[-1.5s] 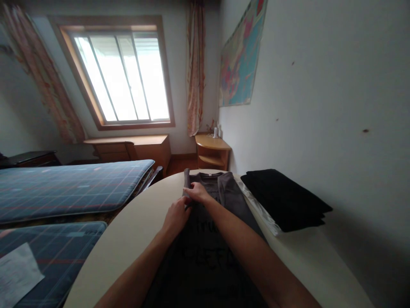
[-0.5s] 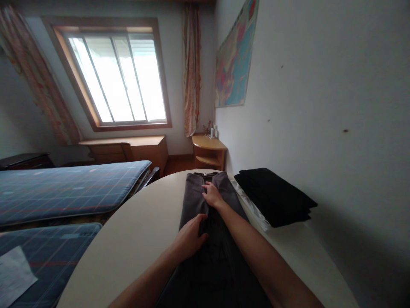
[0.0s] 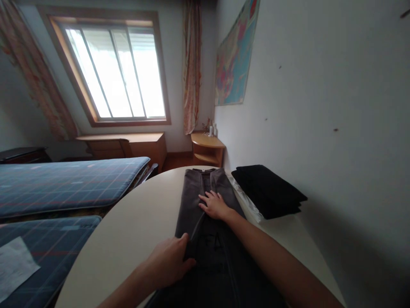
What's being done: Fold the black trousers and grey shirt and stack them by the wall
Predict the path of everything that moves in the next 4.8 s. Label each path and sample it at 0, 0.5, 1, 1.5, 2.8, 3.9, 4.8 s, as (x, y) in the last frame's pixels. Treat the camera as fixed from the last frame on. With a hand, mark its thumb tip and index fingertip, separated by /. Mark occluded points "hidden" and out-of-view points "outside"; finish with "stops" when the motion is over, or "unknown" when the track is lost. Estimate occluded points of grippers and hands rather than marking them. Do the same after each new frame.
dark grey shirt: (210, 233) (212, 246) (211, 247) (211, 236) (212, 254) (213, 245) (213, 244)
left hand: (191, 262)/(190, 246) outside/(224, 305) (202, 261)/(208, 241) (184, 221)/(187, 211) (179, 229)/(184, 219) (202, 268)/(215, 268) (206, 303)/outside
right hand: (199, 204)/(199, 196) (203, 205)/(201, 203) (204, 205)/(204, 197) (204, 203)/(207, 193) outside outside (234, 291)/(225, 290)

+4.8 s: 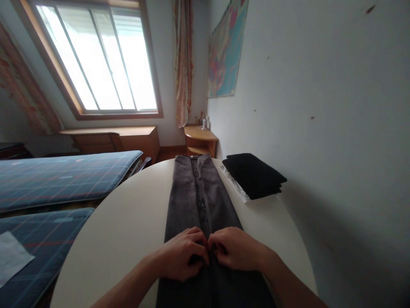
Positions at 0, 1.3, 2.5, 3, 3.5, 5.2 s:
dark grey shirt: (204, 221) (205, 217) (203, 212) (204, 212) (204, 214) (207, 231)
left hand: (198, 266)/(209, 269) (205, 240)/(207, 240) (206, 248)/(217, 244) (210, 255)/(214, 251) (214, 263)/(218, 260) (179, 304)/outside
right hand: (221, 255)/(214, 255) (204, 191)/(206, 191) (197, 177)/(199, 177) (198, 178)/(198, 176) (202, 188)/(198, 185) (227, 297)/(212, 274)

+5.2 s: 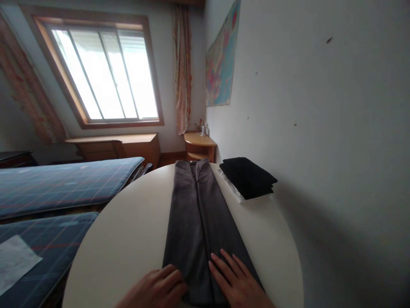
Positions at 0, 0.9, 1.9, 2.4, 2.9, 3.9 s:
dark grey shirt: (204, 227) (202, 229) (201, 236) (199, 205) (198, 206) (199, 240)
left hand: (178, 289)/(185, 293) (172, 306)/(195, 297) (158, 291)/(178, 280) (175, 172)/(181, 171) (180, 196)/(180, 189) outside
right hand: (222, 286)/(208, 265) (253, 290)/(219, 265) (251, 264)/(238, 260) (217, 175)/(215, 176) (213, 196)/(211, 186) outside

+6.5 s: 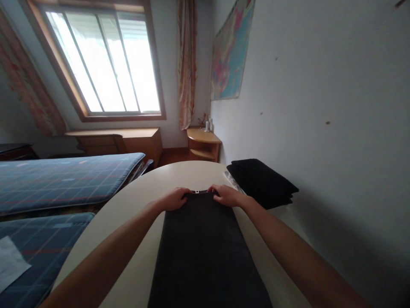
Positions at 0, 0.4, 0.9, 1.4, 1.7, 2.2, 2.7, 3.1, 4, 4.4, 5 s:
left hand: (185, 199)/(195, 196) (184, 195)/(189, 187) (180, 188)/(185, 181) (190, 206)/(191, 195) (190, 233)/(195, 214) (156, 287)/(159, 255) (148, 303)/(153, 275) (153, 289)/(156, 275) (171, 193)/(173, 189) (178, 196)/(174, 187) (179, 196)/(182, 190)
right hand: (215, 197)/(208, 192) (214, 189)/(210, 185) (216, 180)/(215, 179) (203, 203)/(202, 194) (203, 235)/(200, 214) (246, 276)/(244, 248) (257, 292)/(247, 274) (252, 272)/(246, 251) (227, 189)/(226, 184) (217, 193)/(219, 187) (217, 194)/(218, 189)

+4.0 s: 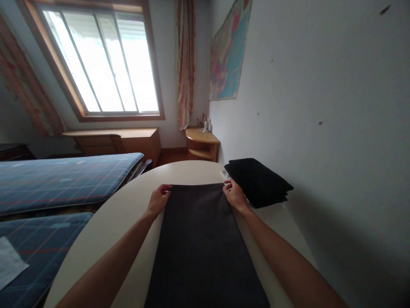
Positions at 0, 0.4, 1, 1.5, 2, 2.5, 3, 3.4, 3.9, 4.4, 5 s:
dark grey shirt: (202, 241) (202, 243) (202, 242) (201, 234) (203, 251) (202, 234) (201, 234) (201, 234) (201, 236) (202, 252) (202, 251)
left hand: (170, 191)/(171, 188) (177, 194)/(173, 186) (177, 195)/(180, 189) (176, 190)/(177, 182) (161, 233)/(172, 225) (175, 188)/(178, 183) (180, 182)/(182, 180) (179, 184)/(182, 181) (175, 192)/(181, 188) (156, 238)/(166, 235) (149, 278)/(171, 272)
right hand: (224, 187)/(224, 183) (214, 191)/(217, 185) (215, 192)/(215, 187) (220, 185)/(224, 180) (239, 219)/(234, 212) (224, 183)/(225, 170) (234, 222)/(228, 222) (228, 207)/(227, 195) (221, 191)/(217, 170) (245, 229)/(234, 223) (249, 269)/(233, 259)

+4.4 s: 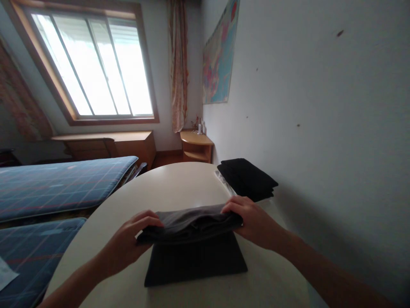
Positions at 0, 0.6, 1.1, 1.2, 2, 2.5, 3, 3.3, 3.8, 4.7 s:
dark grey shirt: (194, 244) (195, 245) (197, 248) (196, 248) (196, 247) (195, 246) (204, 245) (209, 247) (230, 201) (248, 172)
left hand: (151, 234)/(161, 230) (145, 273)/(166, 265) (189, 228)/(190, 209) (190, 233)/(189, 211) (169, 223)/(168, 212) (165, 219)/(165, 210) (172, 214)/(170, 204) (177, 214)/(176, 206) (178, 226)/(182, 216) (178, 226)/(182, 217)
right hand: (233, 222)/(223, 217) (238, 259)/(223, 250) (195, 229)/(196, 209) (192, 238)/(194, 213) (215, 226)/(216, 212) (192, 216)/(195, 211) (204, 223)/(202, 216) (202, 222)/(201, 216) (221, 181)/(221, 178) (248, 160)/(253, 159)

